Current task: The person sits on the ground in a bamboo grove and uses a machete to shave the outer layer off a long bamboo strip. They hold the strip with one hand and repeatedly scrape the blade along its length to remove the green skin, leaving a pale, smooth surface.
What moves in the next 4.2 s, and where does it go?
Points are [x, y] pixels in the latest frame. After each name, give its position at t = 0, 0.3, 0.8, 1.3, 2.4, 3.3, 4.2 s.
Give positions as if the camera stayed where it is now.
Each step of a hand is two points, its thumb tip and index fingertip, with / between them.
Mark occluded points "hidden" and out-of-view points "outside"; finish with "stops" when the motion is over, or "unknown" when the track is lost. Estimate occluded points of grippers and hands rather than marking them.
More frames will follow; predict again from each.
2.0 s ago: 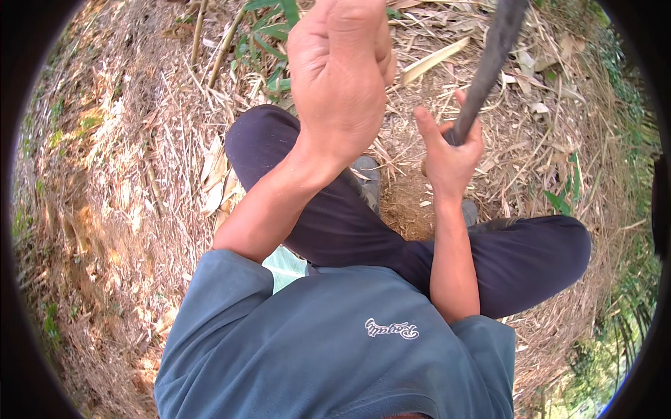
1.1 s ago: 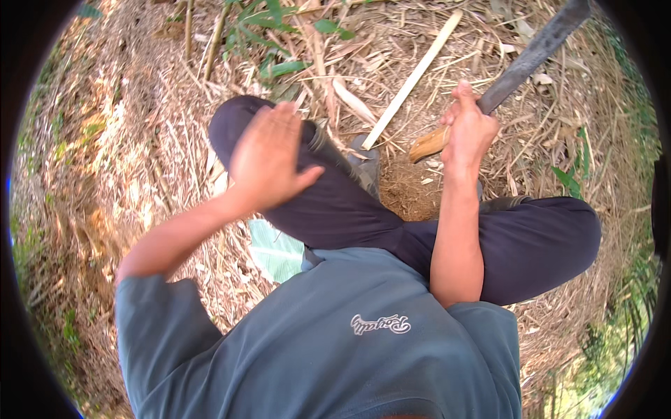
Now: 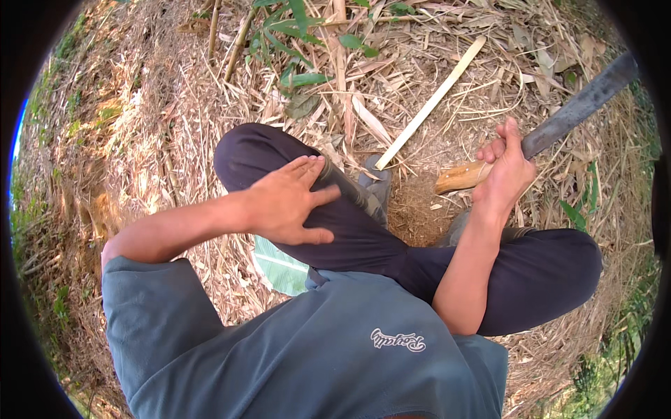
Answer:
pale bamboo strip: [432, 103] [432, 103] [432, 103] [432, 103] [383, 71] [405, 93] [375, 71]
machete with wooden handle: [543, 136] [540, 134] [549, 141] [554, 148] [516, 124] [435, 127] [451, 124]
left hand: [312, 219]/[325, 170] [160, 75]/[157, 67] [288, 159]/[296, 124] [393, 199]/[399, 194] [304, 97]/[299, 98] [293, 5]/[339, 44] outside/[297, 40]
right hand: [510, 118]/[499, 129] [512, 118]/[502, 126] [518, 121]/[505, 130] [524, 129]/[509, 134] [494, 139]/[514, 133] [431, 154]/[434, 161] [433, 150]/[438, 162]

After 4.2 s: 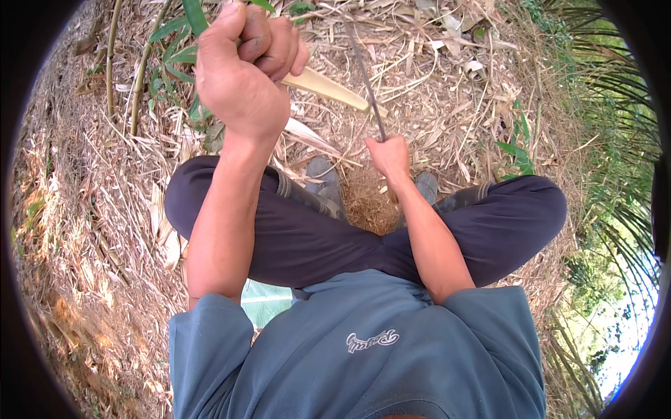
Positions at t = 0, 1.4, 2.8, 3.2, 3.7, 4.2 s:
pale bamboo strip: [312, 82] [310, 72] [313, 56] [323, 45] stops
left hand: [218, 11]/[232, 65] [158, 12]/[182, 46] outside/[222, 3] outside outside outside
right hand: [366, 139]/[373, 149] [372, 148]/[381, 157] [368, 143]/[377, 151] [370, 150]/[382, 157] [365, 128]/[371, 137] [369, 122]/[376, 135]

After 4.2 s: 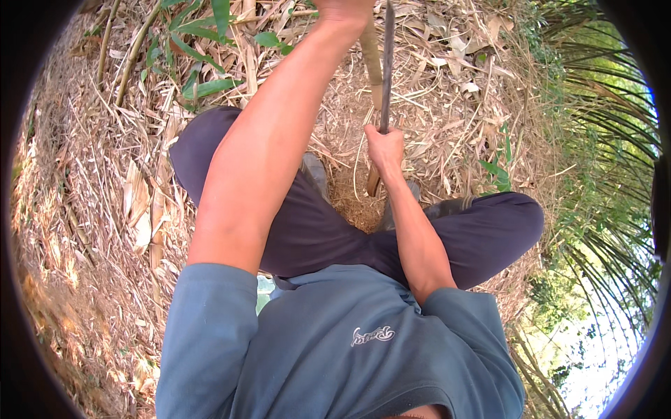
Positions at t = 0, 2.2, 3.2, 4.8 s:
pale bamboo strip: [370, 48] [367, 9] outside [341, 2]
machete with wooden handle: [385, 105] [379, 134] stops
right hand: [369, 125]/[373, 139] [369, 150]/[370, 163] [385, 118]/[407, 122] [413, 114]/[402, 114]

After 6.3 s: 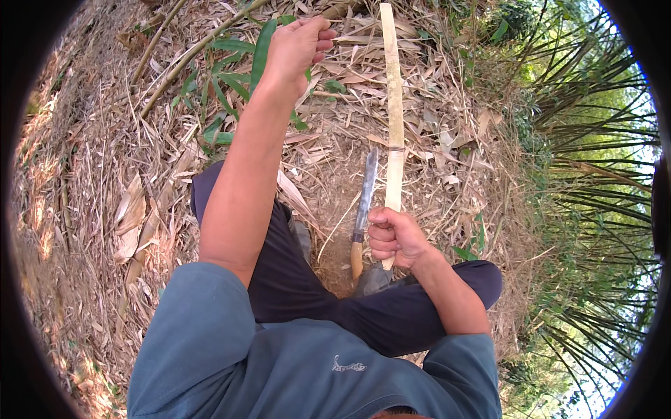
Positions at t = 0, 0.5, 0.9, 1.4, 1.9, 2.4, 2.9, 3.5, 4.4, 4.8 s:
pale bamboo strip: [396, 124] [358, 95] [348, 83] [345, 86] [351, 84] [347, 81] [327, 99] [344, 124] [359, 157] [353, 153]
machete with wooden handle: [362, 216] [362, 216] [362, 216] [362, 216] [362, 216] [362, 216] [361, 216] [372, 192] [333, 178] [322, 167]
left hand: [327, 22]/[327, 25] [327, 29]/[334, 21] [325, 32]/[332, 24] [328, 26]/[329, 21] [332, 16]/[338, 16] outside outside/[314, 32] [306, 20]/[297, 76] [310, 72]/[293, 117] [296, 57]/[299, 105]
right hand: [372, 214]/[386, 223] [376, 201]/[391, 202] [387, 186]/[383, 206] [386, 189]/[377, 210] [386, 188]/[380, 203] [391, 176]/[400, 170] [347, 235]/[372, 226] [358, 210]/[356, 218] [335, 205]/[333, 208] [325, 208]/[325, 213]

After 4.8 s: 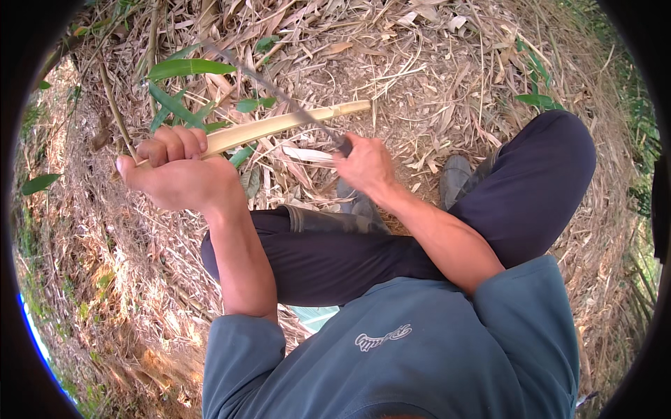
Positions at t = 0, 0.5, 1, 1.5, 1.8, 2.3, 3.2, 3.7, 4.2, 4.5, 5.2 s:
pale bamboo strip: [262, 127] [278, 118] [285, 113] [275, 116] [266, 114] [263, 115] [278, 92] [274, 97] [263, 115] [260, 119] [257, 113]
machete with wooden handle: [312, 120] [310, 117] [343, 111] [330, 112] [365, 119] [354, 119] [323, 103] [363, 126] [303, 118] [343, 113] [348, 120]
left hand: [121, 161]/[164, 171] [123, 145]/[170, 157] [121, 134]/[170, 146] [123, 134]/[167, 148] [124, 126]/[160, 137] [128, 136]/[153, 139] [129, 84]/[136, 99] [122, 110]/[131, 107] [122, 147]/[144, 133] [128, 148]/[147, 137] [125, 127]/[145, 124]
right hand: [339, 159]/[345, 160] [340, 145]/[344, 143] [364, 142]/[366, 144] [359, 145]/[362, 146] [375, 150]/[379, 151] [375, 150]/[379, 149] [358, 150]/[358, 148] [382, 159]/[384, 159] [328, 154]/[340, 157] [352, 149]/[363, 156] [355, 148]/[363, 154]

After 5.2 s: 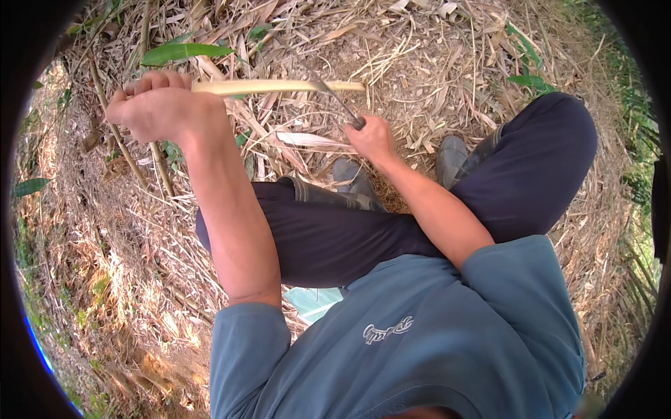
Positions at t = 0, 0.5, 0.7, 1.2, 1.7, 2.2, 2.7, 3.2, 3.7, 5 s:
pale bamboo strip: [255, 86] [233, 82] [237, 94] [232, 91] [243, 79] [251, 74] [289, 76] [268, 72] [260, 71] [235, 67]
machete with wooden handle: [341, 104] [333, 88] [335, 87] [325, 87] [311, 84] [310, 86] [302, 80] [325, 101] [361, 112] [291, 76]
left hand: [120, 102]/[141, 98] [109, 97]/[142, 83] [101, 131]/[153, 111] [107, 103]/[165, 101] [116, 84]/[167, 84] [114, 88]/[170, 75] [108, 82]/[147, 67] [96, 92]/[151, 69] [103, 75]/[141, 66] [139, 61]/[177, 72]
right hand: [349, 130]/[357, 137] [342, 118]/[349, 119] [338, 122]/[345, 123] [330, 121]/[340, 128] [323, 123]/[335, 128] [317, 120]/[329, 123] [329, 118]/[335, 121] [337, 123]/[345, 128] [360, 131]/[368, 136] [307, 113]/[321, 117]

